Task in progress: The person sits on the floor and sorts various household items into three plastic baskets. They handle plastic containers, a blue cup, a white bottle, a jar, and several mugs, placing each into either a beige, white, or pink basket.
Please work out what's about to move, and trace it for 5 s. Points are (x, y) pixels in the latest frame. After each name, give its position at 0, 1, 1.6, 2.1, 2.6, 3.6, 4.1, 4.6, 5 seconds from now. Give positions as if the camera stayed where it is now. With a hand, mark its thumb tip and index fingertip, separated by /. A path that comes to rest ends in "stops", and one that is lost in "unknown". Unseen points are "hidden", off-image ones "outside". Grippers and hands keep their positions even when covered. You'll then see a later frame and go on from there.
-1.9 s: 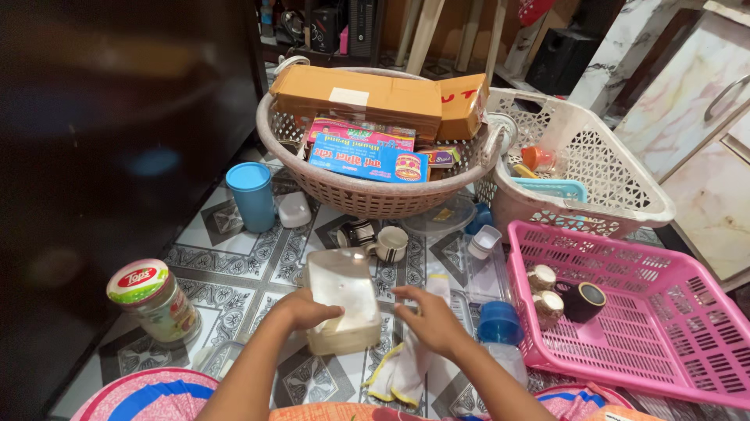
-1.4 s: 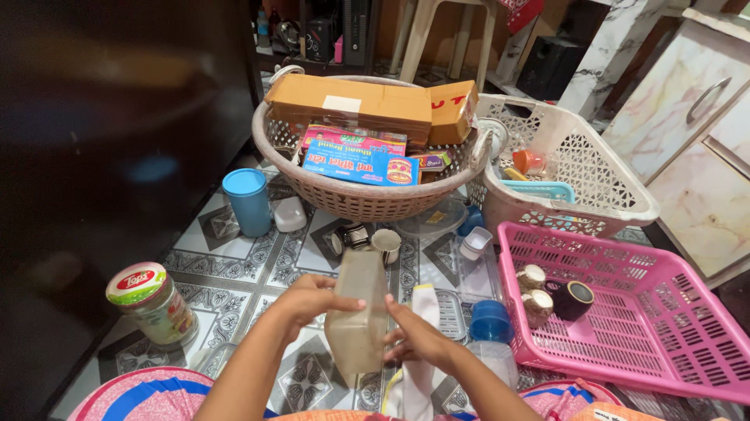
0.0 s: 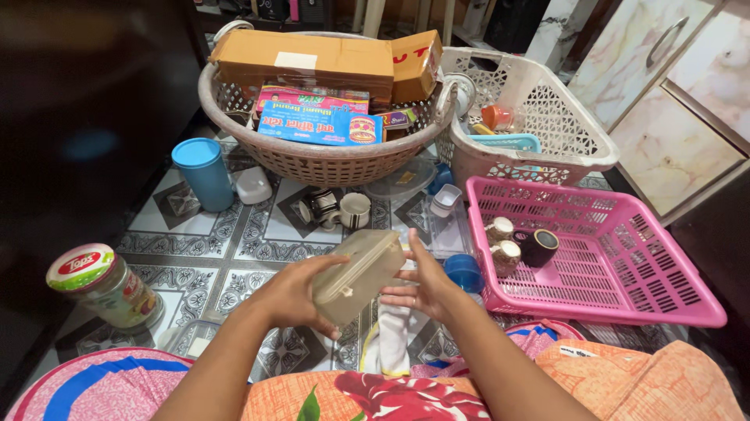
translucent rectangular plastic box: (357, 276) (437, 206) (507, 174) (586, 177) (607, 116) (511, 112) stops
left hand: (332, 338)/(349, 256) (387, 255)/(398, 192) (470, 183)/(485, 125) (487, 171)/(497, 137) (488, 179)/(490, 141) (456, 186)/(470, 160) (364, 233)/(374, 217) (316, 246)/(311, 221) (317, 237)/(315, 211)
right hand: (414, 231)/(394, 253) (491, 189)/(475, 197) (582, 168)/(559, 171) (615, 196)/(625, 215) (603, 121)/(640, 139) (524, 161)/(539, 146) (407, 240)/(398, 222) (420, 254)/(414, 237) (421, 248)/(414, 233)

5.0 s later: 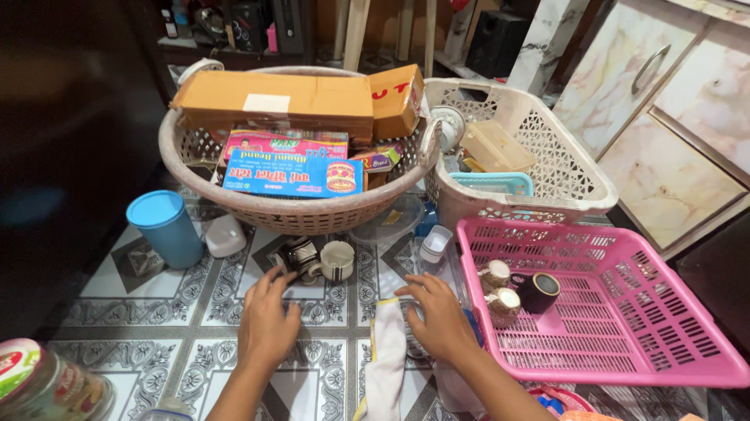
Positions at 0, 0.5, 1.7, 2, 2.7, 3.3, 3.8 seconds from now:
white soap case body: (225, 236) (225, 236) (225, 224) (243, 256) (265, 329) (286, 352) (303, 332)
white cloth with yellow edge: (386, 357) (386, 357) (386, 357) (386, 357) (369, 407) outside outside
left hand: (293, 304)/(291, 273) (320, 303)/(318, 258) (244, 253)/(226, 234) (257, 286)/(245, 251) (268, 367)/(267, 312) (286, 385)/(287, 325) (272, 333)/(289, 317)
right hand: (410, 310)/(401, 293) (404, 308)/(395, 293) (404, 302)/(392, 288) (410, 285)/(399, 274) (390, 371)/(381, 322) (390, 393)/(373, 344) (404, 342)/(395, 323)

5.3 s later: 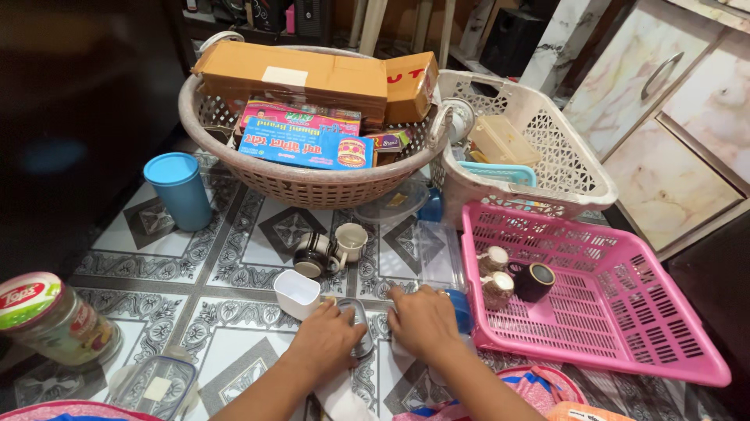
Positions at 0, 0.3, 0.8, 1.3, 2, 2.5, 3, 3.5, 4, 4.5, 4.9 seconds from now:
white soap case body: (296, 294) (296, 294) (303, 297) (310, 300) (315, 284) (333, 279) (336, 300) (346, 289) (303, 274) (307, 289) (323, 291)
white soap case cap: (436, 225) (436, 225) (436, 225) (436, 225) (436, 225) hidden hidden hidden hidden (402, 330) (391, 305)
grey slotted soap tray: (356, 326) (365, 307) (352, 265) (396, 270) (360, 257) (347, 264) (363, 282) (368, 279) (316, 276) (319, 292) (335, 293)
left hand: (352, 365)/(357, 333) (364, 333)/(369, 322) (324, 259)/(327, 247) (291, 313)/(287, 271) (319, 300)/(314, 263) (342, 293)/(325, 255) (344, 288)/(349, 269) (364, 327)/(344, 257) (300, 292)/(304, 245) (299, 308)/(310, 262) (319, 321)/(325, 264)
right hand: (392, 311)/(392, 295) (394, 307)/(397, 306) (373, 277)/(372, 270) (382, 280)/(385, 256) (386, 255)/(380, 246) (343, 302)/(366, 240) (355, 288)/(362, 255) (373, 281)/(372, 275) (368, 302)/(369, 259) (405, 366)/(406, 303) (383, 321)/(397, 278)

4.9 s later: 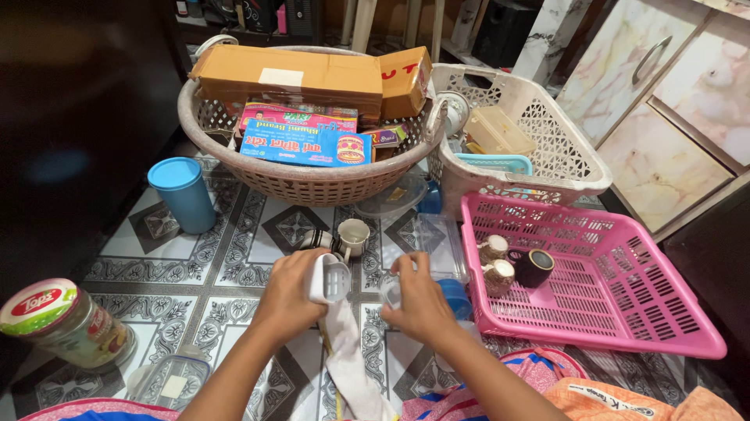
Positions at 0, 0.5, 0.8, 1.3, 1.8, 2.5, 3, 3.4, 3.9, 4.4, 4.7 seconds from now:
white soap case body: (325, 280) (325, 279) (329, 282) (331, 280) (324, 275) (335, 271) (336, 274) (341, 274) (345, 275) (350, 274) (355, 269)
white soap case cap: (391, 294) (391, 314) (392, 293) (380, 282) (359, 281) (370, 264) (361, 272) (369, 268) (364, 265) (368, 258) (377, 237)
grey slotted soap tray: (336, 281) (338, 280) (342, 282) (345, 281) (337, 274) (344, 267) hidden hidden hidden hidden hidden
left hand: (321, 308)/(326, 253) (323, 309)/(329, 254) (332, 312)/(332, 254) (336, 312)/(333, 250) (329, 307)/(325, 247) (341, 308)/(335, 240) (339, 306)/(336, 246) (343, 309)/(345, 245) (347, 306)/(346, 246) (358, 305)/(348, 243) (379, 315)/(331, 213)
right hand: (383, 308)/(395, 266) (387, 334)/(392, 295) (375, 307)/(389, 279) (381, 291)/(381, 263) (364, 276)/(359, 255) (364, 258)/(369, 235) (350, 274)/(351, 244) (353, 268)/(362, 244) (351, 268)/(359, 242) (353, 257)/(372, 227) (370, 249)/(382, 228)

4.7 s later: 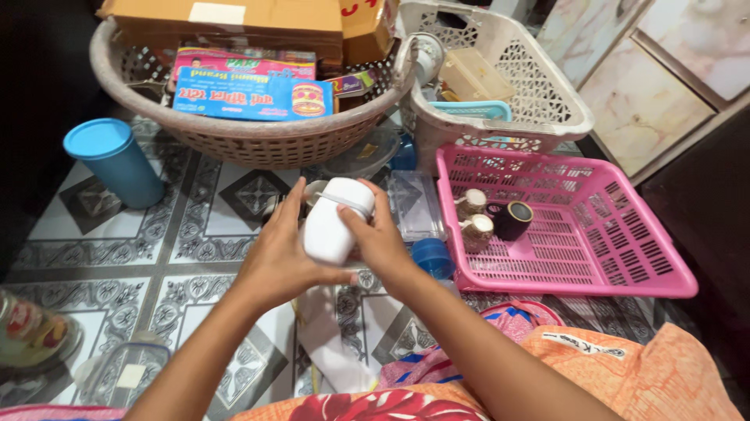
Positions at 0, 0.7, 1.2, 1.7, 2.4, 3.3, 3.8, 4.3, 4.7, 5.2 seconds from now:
white soap case body: (328, 233) (344, 227) (342, 227) (331, 219) (328, 219) (429, 156) (496, 166) (530, 85) (451, 75) (450, 81)
white soap case cap: (349, 196) (339, 180) (334, 183) (316, 173) (319, 175) (439, 121) (519, 151) (560, 73) (431, 74) (445, 68)
left hand: (355, 281)/(297, 171) (361, 270)/(319, 163) (360, 273)/(314, 171) (357, 264)/(294, 133) (354, 264)/(307, 144) (452, 182)/(430, 123) (452, 130)/(441, 97) (466, 141)/(454, 92) (466, 153)/(453, 91) (425, 141)/(420, 117)
right hand: (344, 210)/(357, 187) (375, 189)/(360, 170) (371, 186)/(355, 172) (325, 206)/(311, 210) (348, 187)/(312, 202) (467, 127)/(461, 122) (514, 153)/(535, 147) (535, 73)/(604, 77) (486, 60)/(499, 63) (456, 115)/(468, 99)

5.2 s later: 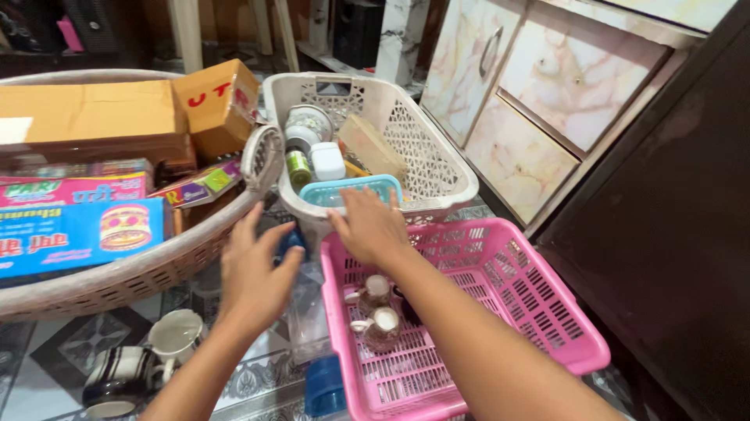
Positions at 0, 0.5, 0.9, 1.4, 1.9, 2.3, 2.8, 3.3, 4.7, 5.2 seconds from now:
clear round plastic lid: (248, 251) (248, 251) (248, 251) (248, 251) (248, 251) (251, 248) (275, 334) (255, 406) stops
left hand: (296, 254)/(287, 225) (212, 312)/(213, 276) outside/(61, 395) outside/(92, 363) (244, 344)/(260, 308) (254, 304)/(255, 273) (258, 409)/(247, 403) (274, 323)/(262, 298) (305, 256)/(303, 233) (293, 283)/(289, 255)
right hand: (330, 213)/(344, 189) (334, 240)/(349, 218) (331, 319)/(330, 289) (313, 341)/(301, 318) (304, 362)/(302, 309) (309, 355)/(306, 307) (310, 358)/(309, 313) (328, 323)/(329, 290) (326, 305)/(343, 270) (326, 310)/(344, 270)

